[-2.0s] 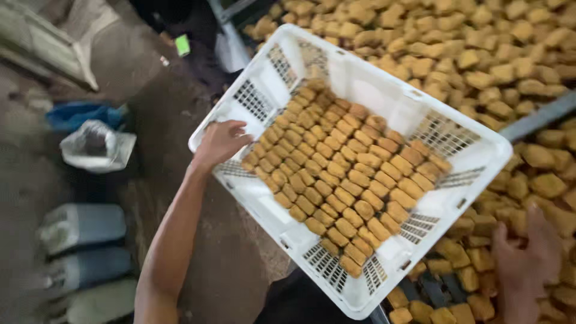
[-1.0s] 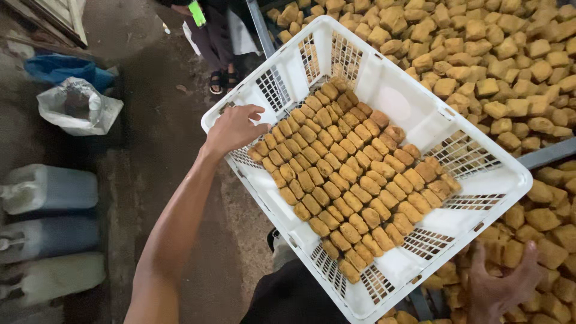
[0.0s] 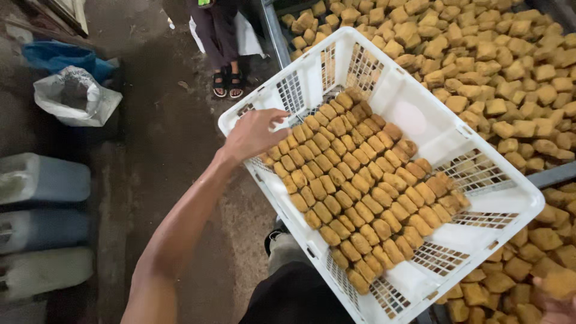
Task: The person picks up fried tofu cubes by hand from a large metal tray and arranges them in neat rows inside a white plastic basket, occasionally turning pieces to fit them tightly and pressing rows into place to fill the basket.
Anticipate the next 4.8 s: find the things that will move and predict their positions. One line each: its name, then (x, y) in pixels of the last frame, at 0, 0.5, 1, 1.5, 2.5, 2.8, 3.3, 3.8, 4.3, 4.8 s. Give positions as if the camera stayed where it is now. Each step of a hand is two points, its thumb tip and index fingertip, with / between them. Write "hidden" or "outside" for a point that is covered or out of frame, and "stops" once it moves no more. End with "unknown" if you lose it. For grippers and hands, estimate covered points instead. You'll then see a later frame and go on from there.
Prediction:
white plastic basket: (373, 180) (349, 175) stops
bunch of fried tofu cubes: (449, 228) (379, 157) (346, 140) (322, 125) (272, 107) (271, 103) (270, 132) (275, 142) (275, 146) (259, 161)
left hand: (290, 132)/(290, 115) (354, 147)/(382, 167) (318, 128)/(346, 141) (301, 115)/(327, 132) (260, 134)/(265, 106) (266, 136)/(262, 99) (255, 155)/(259, 143) (260, 151)/(263, 148) (268, 153)/(272, 138) (249, 159)/(261, 145)

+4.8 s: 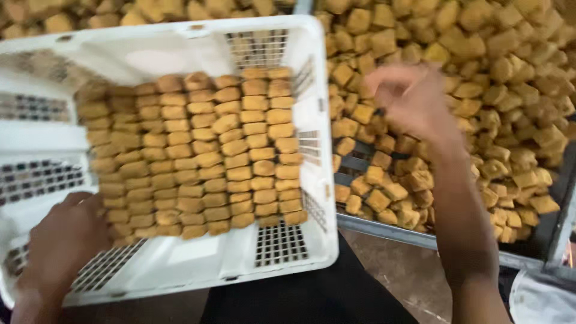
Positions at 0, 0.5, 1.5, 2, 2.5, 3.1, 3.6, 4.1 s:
bunch of fried tofu cubes: hidden hidden (342, 125) (370, 115) (364, 115) (368, 134) (387, 83) (52, 129)
left hand: (107, 229)/(99, 204) (82, 210)/(59, 191) (101, 198)/(76, 190) (101, 198)/(77, 189) (99, 198)/(78, 188) (109, 193)/(86, 178) (57, 199)/(38, 179) (68, 170)/(46, 159)
right hand: (371, 93)/(358, 86) (377, 152)/(366, 134) (346, 141)/(327, 132) (361, 125)/(360, 100) (360, 134)/(351, 108) (347, 152)/(368, 115) (375, 117)/(379, 58) (44, 155)/(42, 97)

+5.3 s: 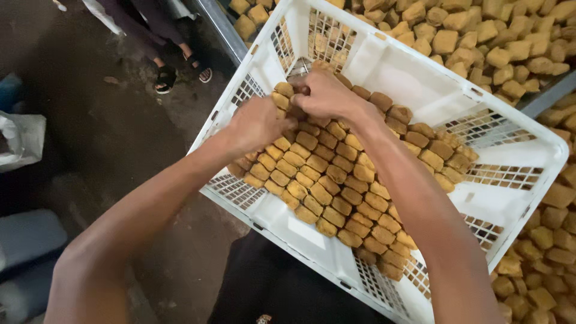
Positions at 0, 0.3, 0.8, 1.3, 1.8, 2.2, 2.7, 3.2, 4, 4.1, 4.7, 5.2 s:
white plastic basket: (369, 167) (369, 167) (369, 167) (369, 167) (369, 167) (369, 167) (349, 131) (350, 133) (345, 140) (344, 141) (335, 158) (349, 181)
bunch of fried tofu cubes: (284, 99) (286, 90) (295, 97) (285, 97) (274, 97) (268, 102) (266, 110) (264, 107) (259, 109) stops
left hand: (286, 122)/(272, 113) (275, 120)/(274, 110) (274, 107)/(287, 80) (293, 106)/(289, 104) (264, 135)/(265, 122) (258, 158)/(269, 124) (219, 131)/(212, 108) (218, 129)/(215, 114) (216, 121)/(216, 105) (215, 120)/(216, 103) (209, 122)/(201, 95) (188, 118)/(176, 95)
right hand: (299, 99)/(293, 90) (297, 90)/(295, 87) (303, 96)/(306, 91) (315, 98)/(305, 80) (290, 102)/(289, 92) (289, 112)/(284, 87) (275, 93)/(286, 91) (276, 96)/(285, 89) (270, 139)/(256, 121) (268, 139)/(261, 119) (285, 112)/(277, 93) (478, 268)/(483, 262)

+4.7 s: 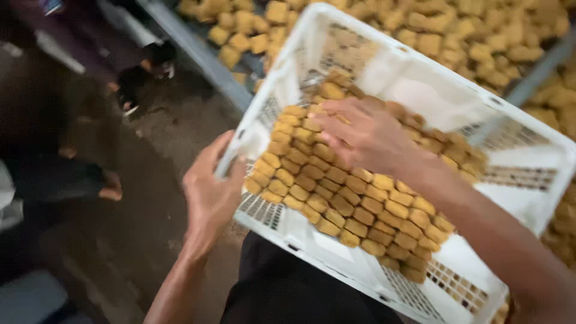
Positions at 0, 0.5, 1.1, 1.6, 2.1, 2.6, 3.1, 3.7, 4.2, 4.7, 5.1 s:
white plastic basket: (383, 176) (396, 189) stops
bunch of fried tofu cubes: hidden hidden (492, 232) (494, 245) (501, 217) (534, 219) (514, 223) (528, 206) (458, 115) (315, 82) (315, 79)
left hand: (243, 159)/(229, 134) (208, 155)/(193, 134) (287, 174)/(280, 150) (240, 167)/(225, 148) (263, 171)/(251, 146) (267, 171)/(254, 151) (279, 172)/(267, 152) (286, 137)/(298, 109) (293, 139)/(296, 108) (292, 150)/(296, 115) (302, 140)/(312, 94)
right hand: (321, 137)/(310, 121) (511, 245)/(515, 238) (479, 237)/(476, 224) (478, 243)/(496, 228) (486, 205)/(514, 199) (508, 220)/(533, 206) (488, 222)/(519, 209) (507, 210)/(531, 196) (463, 145)/(462, 97) (314, 99)/(322, 71) (332, 89)/(320, 71)

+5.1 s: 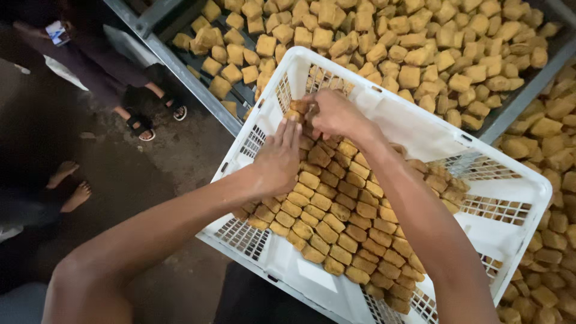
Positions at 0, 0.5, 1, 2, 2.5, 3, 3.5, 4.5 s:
bunch of fried tofu cubes: (298, 111) (297, 114) (301, 111) (282, 127) stops
bunch of fried tofu cubes: hidden hidden hidden hidden hidden hidden (488, 263) (471, 235)
left hand: (287, 167)/(296, 124) (282, 157)/(289, 139) (291, 152)/(290, 144) (355, 212)/(353, 159) (370, 228)/(370, 180) (341, 248)/(329, 223) (358, 249)/(353, 224) (368, 251)/(366, 226)
right hand: (314, 120)/(304, 102) (308, 156)/(306, 141) (316, 152)/(310, 138) (467, 216)/(475, 196) outside (471, 246)/(472, 230) (481, 267)/(483, 253) (457, 244)/(477, 227)

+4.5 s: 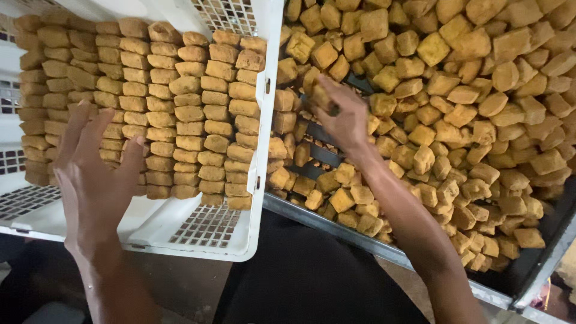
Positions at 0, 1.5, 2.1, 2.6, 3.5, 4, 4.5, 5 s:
bunch of fried tofu cubes: (319, 90) (323, 98) (309, 156) (272, 129) (237, 159) (243, 156) (241, 167) (240, 168)
left hand: (137, 142)/(108, 114) (144, 143)/(119, 120) (145, 138)/(122, 115) (244, 221)/(187, 131) (234, 169)/(235, 148) (246, 176)/(237, 128) (245, 157)/(238, 134) (251, 166)/(246, 138)
right hand: (311, 106)/(319, 77) (316, 117)/(317, 75) (308, 180)/(301, 146) (266, 190)/(277, 73) (253, 130)/(274, 122) (264, 61)/(257, 55) (276, 123)/(276, 103) (347, 137)/(343, 125)

